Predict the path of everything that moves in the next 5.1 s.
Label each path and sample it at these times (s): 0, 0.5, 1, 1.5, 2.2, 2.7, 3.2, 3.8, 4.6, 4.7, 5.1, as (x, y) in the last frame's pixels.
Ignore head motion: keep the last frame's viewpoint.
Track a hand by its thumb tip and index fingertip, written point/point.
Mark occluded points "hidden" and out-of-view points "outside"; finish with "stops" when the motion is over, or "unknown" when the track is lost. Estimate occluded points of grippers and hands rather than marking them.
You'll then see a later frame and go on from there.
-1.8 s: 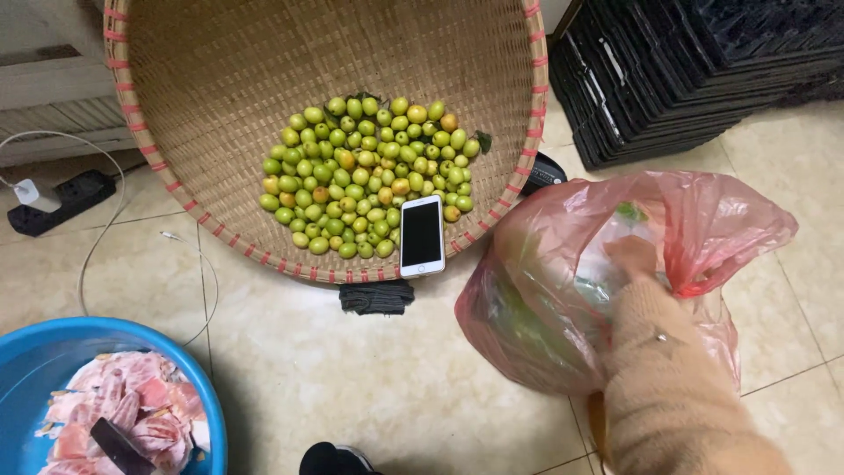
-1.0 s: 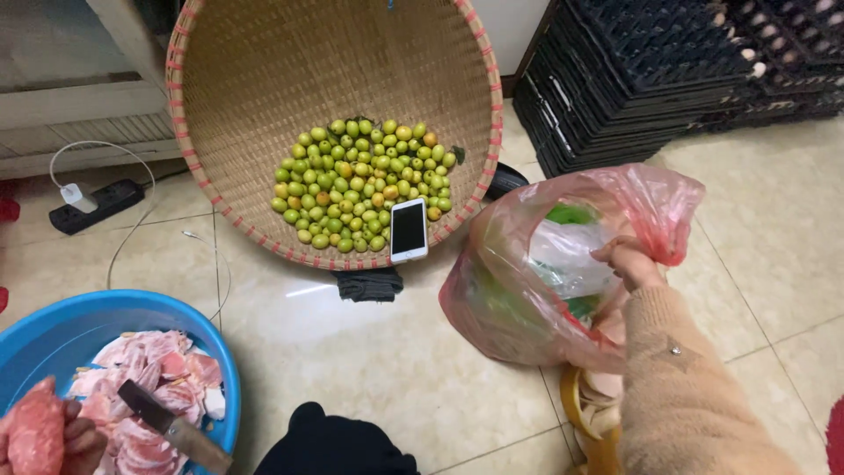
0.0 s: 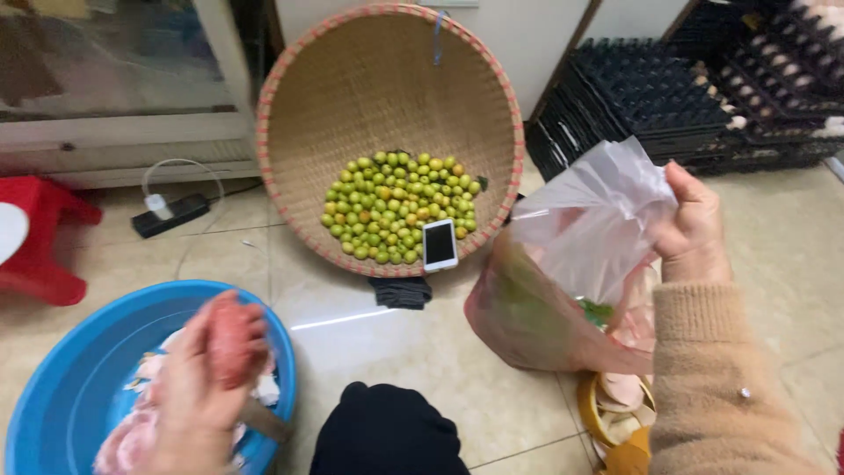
clear plastic bag: (593, 218) (367, 254) (341, 285) (255, 286) (203, 318) (144, 341) (210, 330) (203, 307) (314, 249) (295, 278) (277, 295)
clear plastic bag: hidden hidden (542, 214) (579, 289) (578, 274) stops
peeled pink pomelo segment: (232, 339) (338, 316) (262, 326) (120, 347) (79, 386) (24, 432) (84, 391) (109, 362) (201, 364) (236, 356) (257, 350)
left hand: (212, 309)/(231, 292) (322, 282)/(330, 272) (240, 293)/(249, 284) (95, 317)/(114, 303) (34, 360)/(69, 334) outside/(1, 371) (40, 357)/(60, 335) (73, 328)/(88, 314) (177, 321)/(188, 308) (216, 312)/(226, 301) (240, 310)/(250, 302)
right hand: (671, 171)/(655, 168) (396, 239)/(405, 239) (579, 230)/(572, 221) (620, 311)/(627, 285) (333, 337)/(325, 332) (341, 249)/(276, 256) (314, 291)/(315, 283) (325, 301)/(279, 297) (307, 271)/(317, 256) (281, 295)/(290, 271) (283, 334)/(293, 310)

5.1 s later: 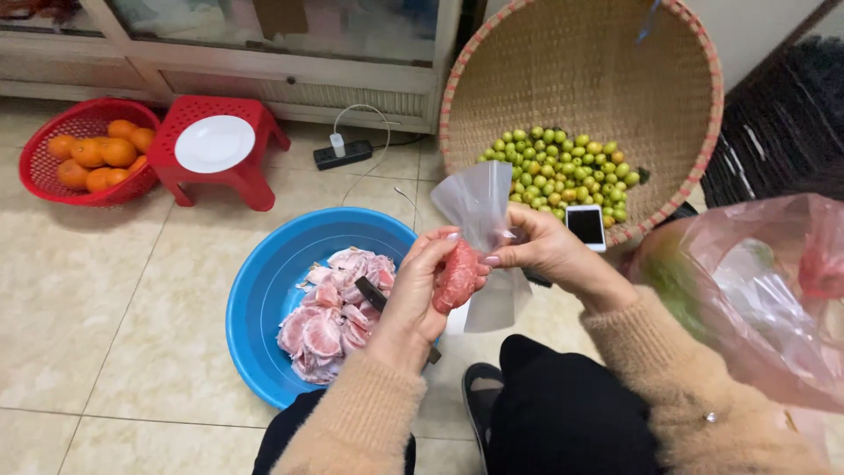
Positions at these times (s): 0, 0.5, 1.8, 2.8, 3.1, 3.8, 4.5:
clear plastic bag: (483, 231) (522, 260) (705, 265) (568, 268) (551, 304) (562, 341) (526, 339)
peeled pink pomelo segment: (455, 274) (504, 321) (453, 321) (509, 279) (469, 282) (497, 330) (454, 320)
left hand: (452, 236)/(452, 232) (517, 284)/(514, 272) (456, 283)/(463, 268) (502, 246)/(506, 243) (461, 254)/(460, 257) (491, 303)/(487, 301) (445, 293)/(442, 295)
right hand: (482, 266)/(494, 247) (522, 329)/(542, 298) outside (587, 278)/(618, 209) (617, 299)/(618, 249) (616, 320)/(625, 283) (581, 359)/(587, 359)

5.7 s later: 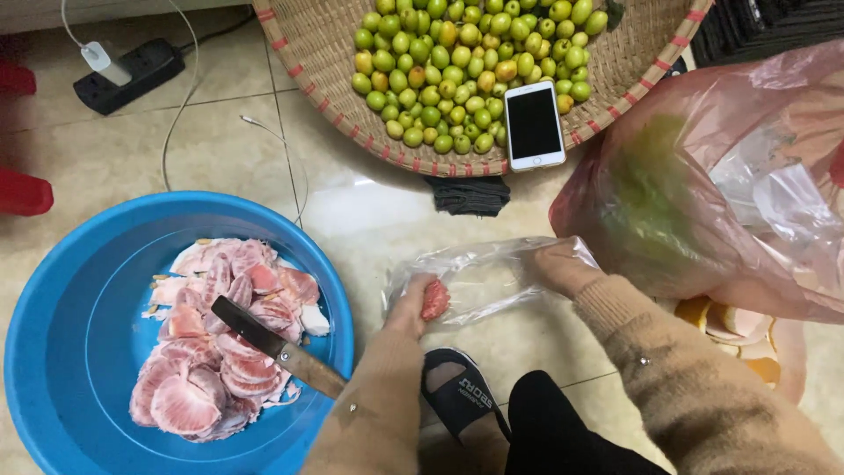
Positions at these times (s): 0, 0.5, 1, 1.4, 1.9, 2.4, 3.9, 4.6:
clear plastic bag: (485, 277) (472, 277) (467, 286) (467, 286) (482, 284) (479, 295) (469, 288) (399, 298)
peeled pink pomelo segment: (434, 300) (449, 305) (454, 295) (471, 283) (520, 272) (508, 287) hidden hidden
knife with wooden handle: (282, 351) (282, 351) (282, 351) (282, 351) (282, 351) (282, 351) (282, 351) (287, 314)
left hand: (433, 271)/(435, 289) (449, 281)/(435, 271) (442, 261)/(446, 262) (444, 261)/(451, 259) (458, 313)/(452, 280) (459, 312)/(458, 278) (462, 303)/(457, 291) (165, 350)/(153, 344)
right hand: (545, 245)/(558, 247) (513, 268)/(501, 269) (458, 273)/(459, 259) (465, 279)/(464, 266) (506, 272)/(509, 264) (495, 278)/(502, 274) (475, 292)/(468, 278) (278, 340)/(252, 279)

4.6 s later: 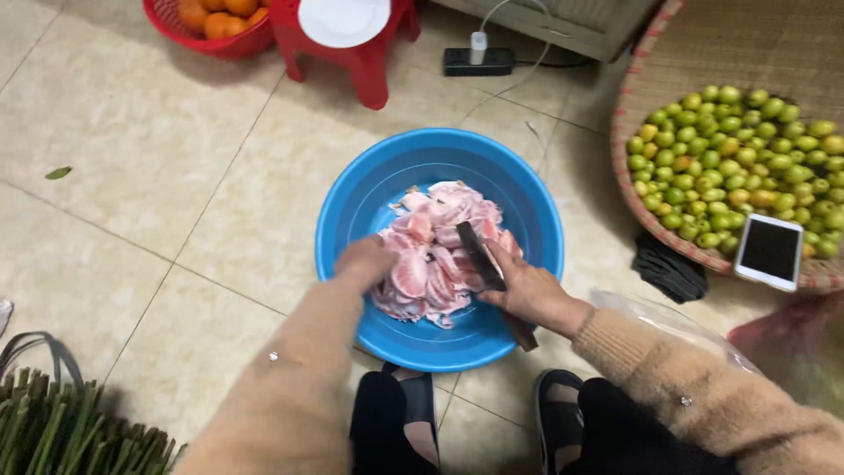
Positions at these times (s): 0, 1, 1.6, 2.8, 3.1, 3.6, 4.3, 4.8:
knife with wooden handle: (498, 285) (535, 267) (540, 281) (527, 255) (545, 258) (558, 262) (531, 257) (523, 248)
pomelo segment with membrane: hidden (448, 221) (480, 210) (503, 224) (503, 230) (502, 237) (491, 228) (495, 241)
left hand: (394, 256)/(379, 247) (432, 196)/(440, 204) (461, 186)/(474, 183) (489, 205)/(498, 205) (496, 195)/(496, 217) (510, 199)/(503, 209) (478, 201)/(490, 199) (492, 202)/(489, 220)
right hand: (482, 299)/(487, 245) (539, 242)/(508, 230) (535, 289)/(520, 248) (521, 276)/(517, 226) (542, 253)/(520, 227) (557, 241)/(526, 220) (528, 278)/(520, 222) (518, 267)/(512, 217)

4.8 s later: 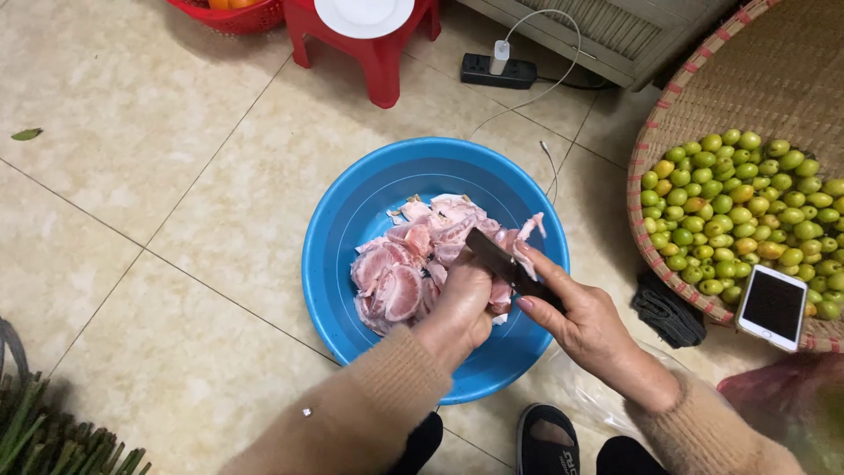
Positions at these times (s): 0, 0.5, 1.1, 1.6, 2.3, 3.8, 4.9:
knife with wooden handle: (531, 286) (581, 307) (584, 276) (581, 286) (590, 258) (526, 312) (526, 312)
pomelo segment with membrane: (502, 274) (504, 276) (505, 278) (502, 288) (501, 276) (479, 270) (487, 277)
left hand: (503, 232)/(498, 251) (510, 236)/(507, 245) (511, 239)/(518, 239) (523, 263)/(528, 253) (520, 267)/(521, 260) (481, 235)/(480, 219) (489, 235)/(488, 241)
right hand: (524, 306)/(523, 252) (566, 276)/(544, 248) (589, 252)/(567, 225) (593, 265)/(558, 237) (581, 229)/(572, 209) (489, 272)/(484, 258) (501, 266)/(494, 264)

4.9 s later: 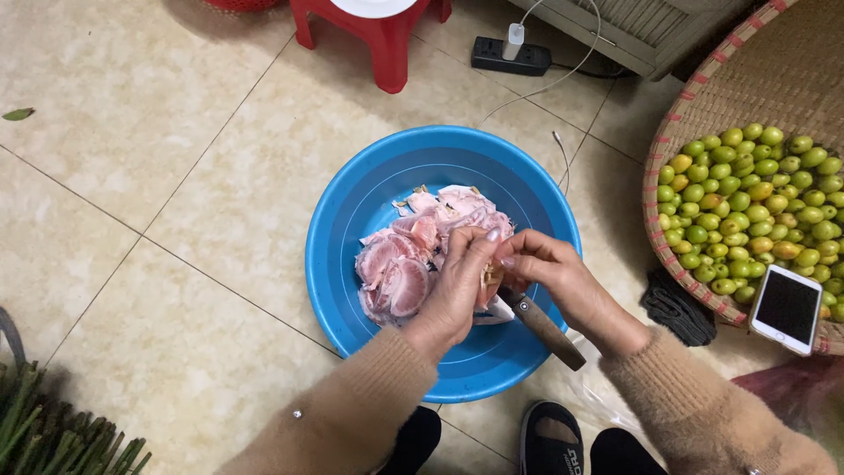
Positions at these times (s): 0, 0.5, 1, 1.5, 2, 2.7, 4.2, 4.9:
pomelo segment with membrane: (489, 274) (499, 258) (487, 254) (466, 243) (471, 251) (479, 261) (477, 250) (510, 247)
left hand: (492, 231)/(491, 237) (509, 244)/(507, 227) (480, 228)/(496, 215) (461, 218)/(459, 191) (467, 216)/(470, 222) (491, 228)/(487, 238) (485, 232)/(474, 209) (514, 262)/(497, 223)
right hand: (504, 263)/(497, 261) (511, 253)/(508, 260) (511, 264)/(506, 269) (497, 277)/(484, 277) (494, 274)/(500, 277) (553, 268)/(530, 199) (482, 301)/(477, 270) (540, 242)/(543, 216)

